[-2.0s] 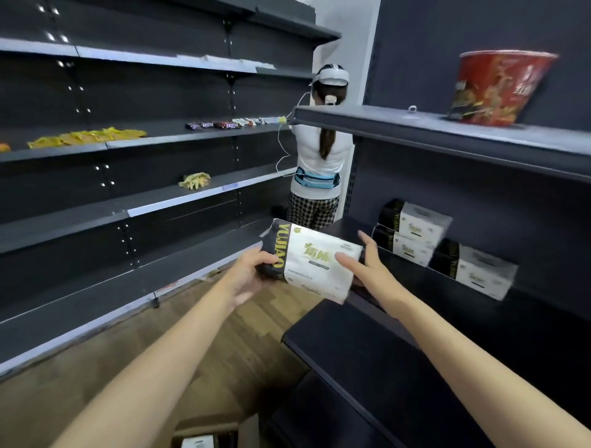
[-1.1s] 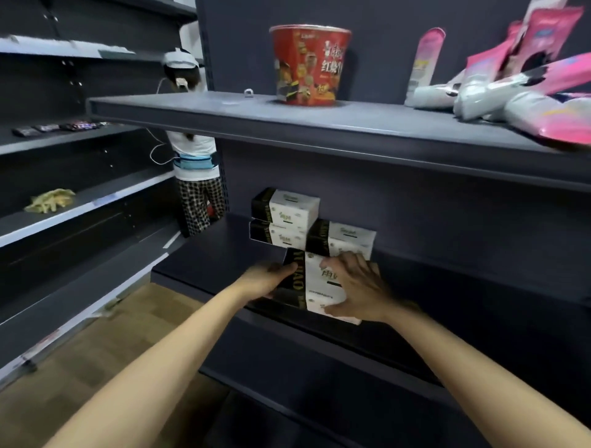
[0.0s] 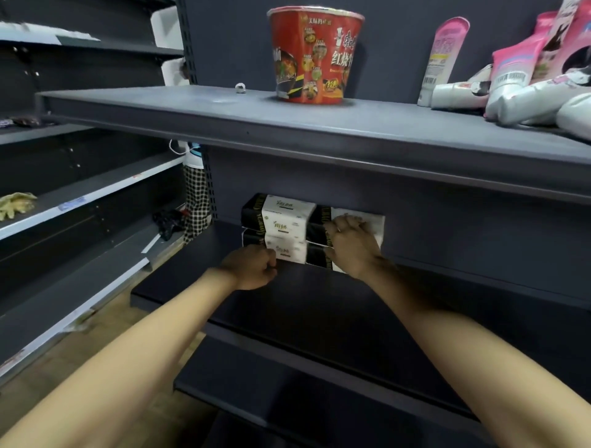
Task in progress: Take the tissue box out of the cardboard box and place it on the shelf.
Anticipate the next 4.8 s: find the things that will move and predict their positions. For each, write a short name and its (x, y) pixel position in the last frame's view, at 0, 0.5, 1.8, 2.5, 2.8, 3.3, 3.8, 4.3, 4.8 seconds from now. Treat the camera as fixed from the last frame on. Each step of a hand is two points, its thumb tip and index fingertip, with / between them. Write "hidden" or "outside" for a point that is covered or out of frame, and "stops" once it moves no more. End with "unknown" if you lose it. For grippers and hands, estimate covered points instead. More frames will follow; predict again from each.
white and black tissue pack: hidden outside outside outside outside outside (58, 397) (262, 348) (408, 329)
left hand: (277, 268)/(275, 264) (161, 399)/(154, 382) outside outside outside outside (65, 352)/(88, 346) (239, 297)/(232, 311) (345, 317)/(333, 298)
right hand: (324, 245)/(325, 223) (194, 387)/(189, 350) outside outside outside (9, 423)/(49, 397) (155, 334)/(175, 327) (270, 347)/(280, 266) (399, 342)/(396, 294)

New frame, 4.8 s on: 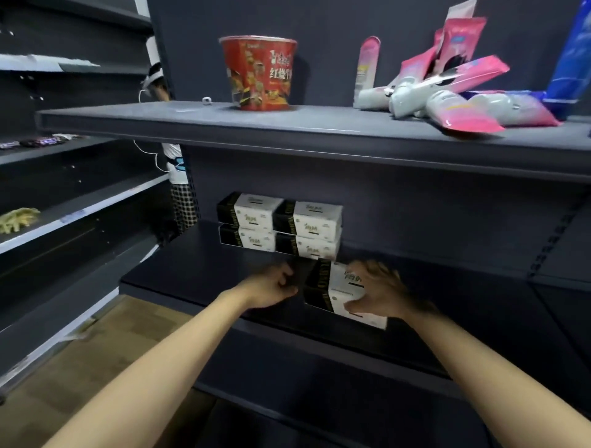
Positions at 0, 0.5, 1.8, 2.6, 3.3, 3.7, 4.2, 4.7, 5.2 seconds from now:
white and black tissue pack: (345, 292) (370, 251) hidden hidden hidden hidden hidden (370, 257) (370, 257)
white and black tissue pack: outside outside outside outside outside outside outside (89, 307) (236, 299)
left hand: (297, 287)/(291, 274) (313, 268)/(314, 256) (77, 433)/(72, 422) outside outside outside outside (42, 296)/(54, 301) (225, 267)/(207, 278)
right hand: (343, 306)/(344, 268) (373, 261)/(372, 242) (101, 415)/(105, 386) outside outside outside outside/(21, 387) (116, 302)/(144, 283) (237, 318)/(252, 255)

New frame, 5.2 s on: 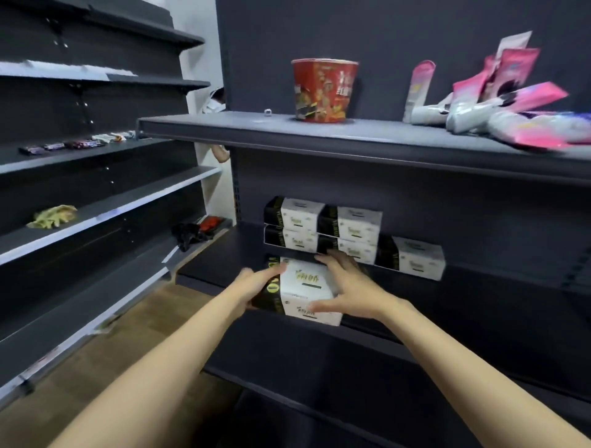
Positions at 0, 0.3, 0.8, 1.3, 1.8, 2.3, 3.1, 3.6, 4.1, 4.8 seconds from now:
white and black tissue pack: (300, 290) (371, 299) (417, 248) (413, 232) stops
white and black tissue pack: outside outside outside outside outside outside outside outside outside (81, 406)
left hand: (292, 261)/(265, 272) (353, 276)/(340, 275) (371, 272)/(367, 262) (358, 259)/(356, 250) (335, 266)/(333, 255) (214, 320)/(211, 309) outside outside outside (58, 438)/(59, 441)
right hand: (308, 305)/(315, 251) (369, 318)/(364, 268) (416, 262)/(417, 232) (415, 241)/(412, 221) (360, 255)/(357, 239) (237, 315)/(234, 296) outside outside outside outside/(97, 441)

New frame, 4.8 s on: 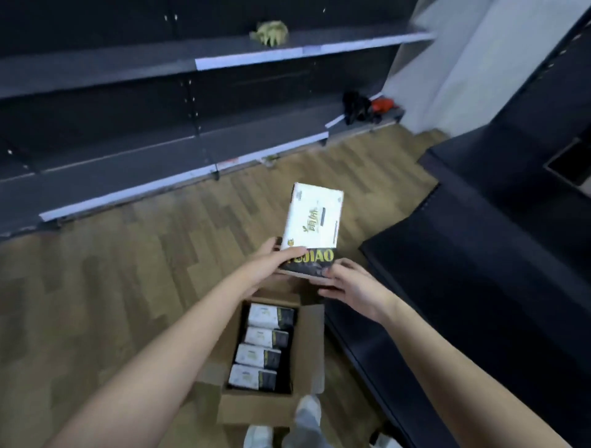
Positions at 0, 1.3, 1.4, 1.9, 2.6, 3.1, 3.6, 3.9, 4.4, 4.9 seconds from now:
white and black tissue pack: (311, 231) outside outside outside outside outside stops
left hand: (307, 250)/(294, 248) outside outside outside outside outside (546, 288)/(527, 273) (363, 293)/(353, 276) (254, 338)/(247, 330) (255, 344)/(250, 338)
right hand: (318, 271)/(321, 268) outside outside outside outside outside outside (399, 307)/(392, 279) (298, 339)/(299, 321) (282, 330)/(286, 313)

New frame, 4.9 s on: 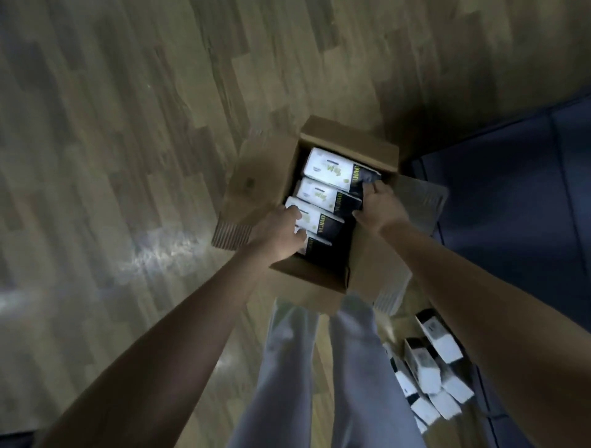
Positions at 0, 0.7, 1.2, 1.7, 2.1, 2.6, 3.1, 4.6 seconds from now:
white and black tissue pack: (341, 173) (337, 203) outside hidden hidden hidden hidden hidden
right hand: (355, 209)/(368, 180) (358, 196)/(358, 184) outside/(568, 144) unknown

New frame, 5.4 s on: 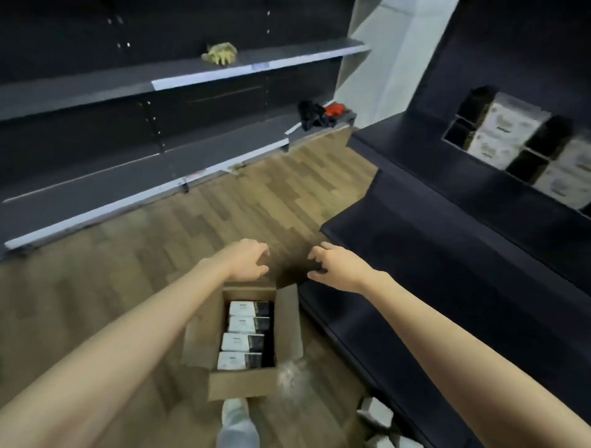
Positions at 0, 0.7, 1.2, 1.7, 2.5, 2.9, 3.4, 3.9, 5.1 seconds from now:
white and black tissue pack: (242, 343) (242, 343) (242, 340) (242, 333) (278, 197) (371, 181) (472, 195) (484, 156) (496, 147)
left hand: (270, 266)/(269, 253) (228, 339)/(226, 332) (230, 343)/(228, 336) (228, 339)/(227, 333) (263, 205)/(260, 199) (357, 158)/(358, 163) (468, 161)/(439, 169) (442, 146)/(442, 136) (322, 227)/(316, 214)
right hand: (310, 272)/(310, 255) (253, 334)/(256, 323) (258, 345)/(258, 333) (249, 334)/(252, 320) (302, 188)/(314, 202) (411, 176)/(416, 162) (465, 220)/(480, 182) (471, 164)/(482, 144) (358, 234)/(358, 214)

